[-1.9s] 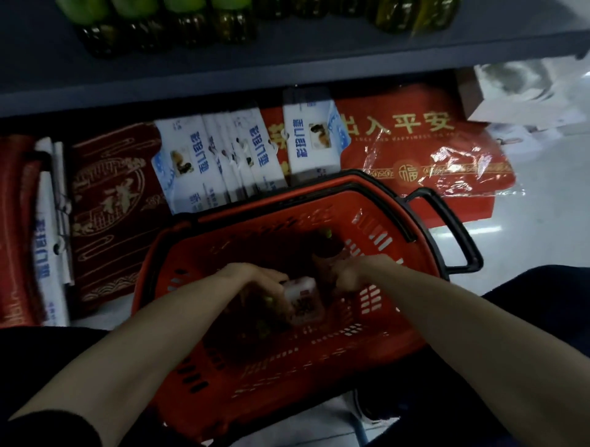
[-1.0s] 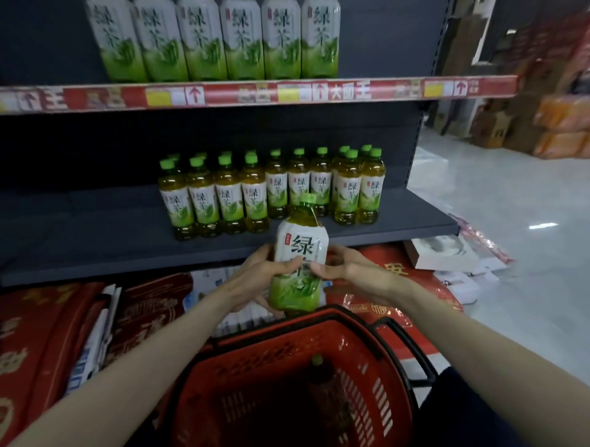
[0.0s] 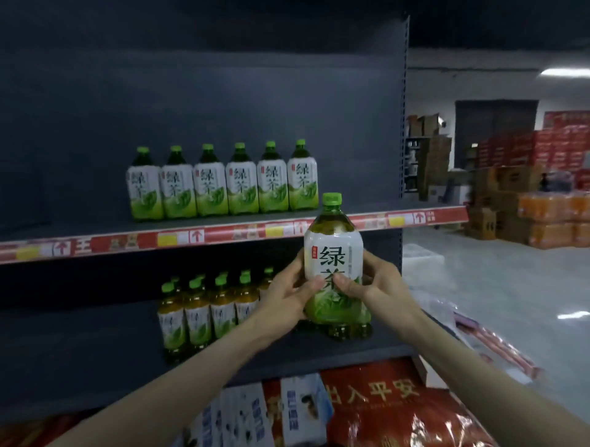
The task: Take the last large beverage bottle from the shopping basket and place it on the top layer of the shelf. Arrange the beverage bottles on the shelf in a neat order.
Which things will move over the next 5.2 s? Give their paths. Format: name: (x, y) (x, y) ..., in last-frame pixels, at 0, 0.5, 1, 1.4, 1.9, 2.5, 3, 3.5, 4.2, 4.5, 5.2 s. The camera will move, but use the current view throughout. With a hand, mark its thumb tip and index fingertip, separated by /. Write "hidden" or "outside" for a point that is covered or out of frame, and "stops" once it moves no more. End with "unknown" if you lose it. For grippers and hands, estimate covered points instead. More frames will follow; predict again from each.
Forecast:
large green tea bottle: (333, 262) (347, 163) (345, 173) (343, 174) (339, 173) (333, 173) stops
left hand: (320, 278)/(322, 249) (337, 174)/(342, 163) (336, 177)/(340, 171) (337, 181)/(330, 178) (342, 203)/(343, 197) (343, 200)/(343, 194) (337, 199)/(336, 185) (319, 224)/(326, 210) outside outside outside
right hand: (333, 278)/(333, 253) (350, 174)/(350, 158) (346, 177)/(347, 169) (341, 176)/(347, 173) (338, 192)/(352, 181) (334, 192)/(338, 188) (336, 195)/(340, 195) (336, 220)/(333, 214) outside outside outside

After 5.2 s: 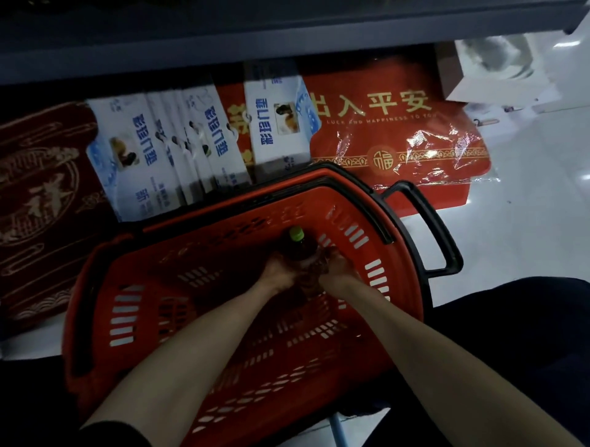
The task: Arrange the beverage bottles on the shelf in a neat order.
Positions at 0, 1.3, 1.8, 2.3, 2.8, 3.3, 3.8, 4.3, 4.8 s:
large green tea bottle: (306, 265) outside hidden hidden hidden hidden hidden hidden hidden

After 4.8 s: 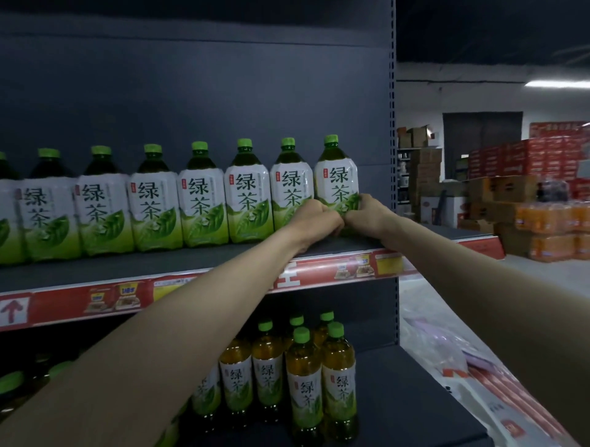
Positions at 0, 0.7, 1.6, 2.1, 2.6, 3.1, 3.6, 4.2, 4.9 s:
large green tea bottle: (336, 186) (339, 200) stops
small green tea bottle: (305, 386) (305, 386) (305, 386) (303, 380) (231, 396) (204, 395) (195, 399) stops
small green tea bottle: (339, 382) (339, 382) (339, 382) (339, 382) (339, 382) (339, 382) (339, 382) (320, 376) (235, 391)
left hand: (335, 232)/(337, 229) (328, 209)/(348, 198) outside/(285, 427) (297, 440)/(300, 399) outside/(232, 409) outside/(201, 426) outside/(237, 439) (316, 420)/(318, 392) (241, 443)/(239, 402)
right hand: (334, 222)/(342, 212) (351, 207)/(350, 194) outside/(321, 413) (298, 445)/(303, 405) outside/(225, 427) outside/(206, 417) (284, 436)/(286, 404) (314, 424)/(327, 390) outside/(250, 401)

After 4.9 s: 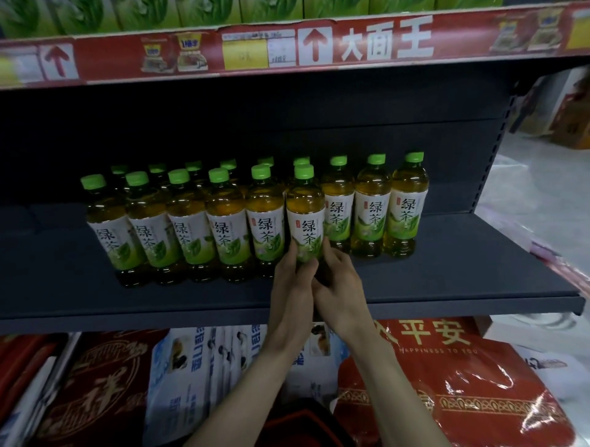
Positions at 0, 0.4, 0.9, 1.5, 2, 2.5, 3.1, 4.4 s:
small green tea bottle: (371, 206) (371, 206) (374, 203) (376, 211) (342, 218) stops
small green tea bottle: (406, 205) (406, 205) (406, 205) (406, 205) (406, 205) (406, 205) (412, 205) (381, 220)
left hand: (316, 258)/(312, 227) (310, 263)/(305, 239) (377, 232)/(376, 212) (385, 249)/(374, 226) (349, 264)/(349, 232) (390, 263)/(391, 235) (408, 240)/(405, 222) (298, 286)/(296, 252)
right hand: (302, 270)/(320, 231) (307, 268)/(315, 234) (369, 251)/(382, 221) (372, 263)/(386, 230) (354, 279)/(354, 237) (406, 246)/(423, 220) (402, 255)/(412, 227) (329, 293)/(332, 260)

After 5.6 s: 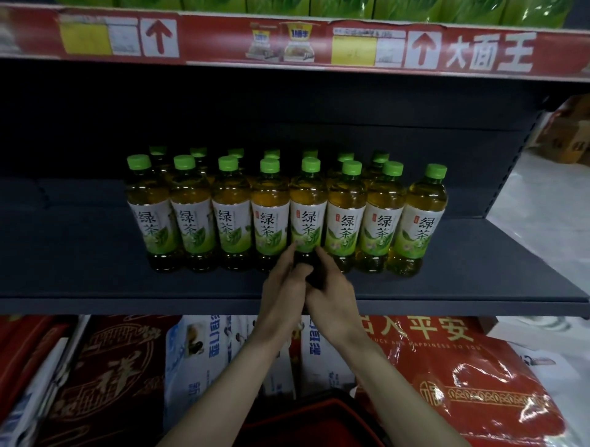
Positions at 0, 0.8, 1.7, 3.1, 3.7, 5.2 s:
left hand: (306, 268)/(310, 235) (269, 265)/(259, 236) (229, 264)/(225, 226) (129, 238)/(119, 208) outside outside
right hand: (305, 278)/(304, 245) (268, 286)/(280, 243) (225, 281)/(228, 243) (158, 267)/(151, 242) outside outside

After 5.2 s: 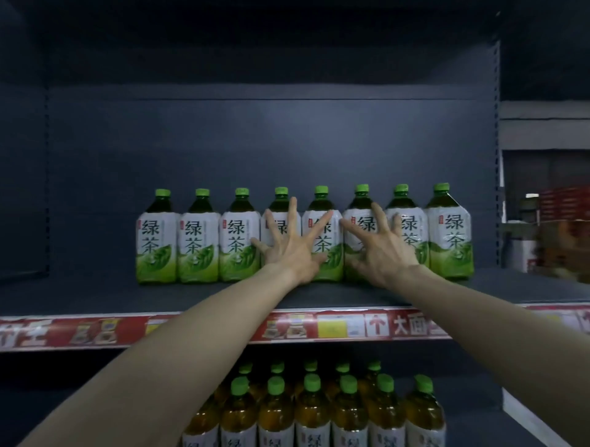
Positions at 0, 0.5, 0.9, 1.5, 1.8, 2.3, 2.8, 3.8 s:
left hand: (327, 253)/(328, 209) (328, 252)/(328, 210) (383, 256)/(375, 207) (383, 267)/(378, 218) (383, 253)/(360, 203) (246, 251)/(187, 217) (246, 248)/(190, 217) (239, 259)/(200, 225)
right hand: (345, 255)/(344, 214) (356, 250)/(354, 212) (423, 247)/(478, 218) (430, 257)/(462, 240) (424, 256)/(459, 237) (422, 256)/(460, 237) (418, 261)/(461, 240) (367, 259)/(414, 234)

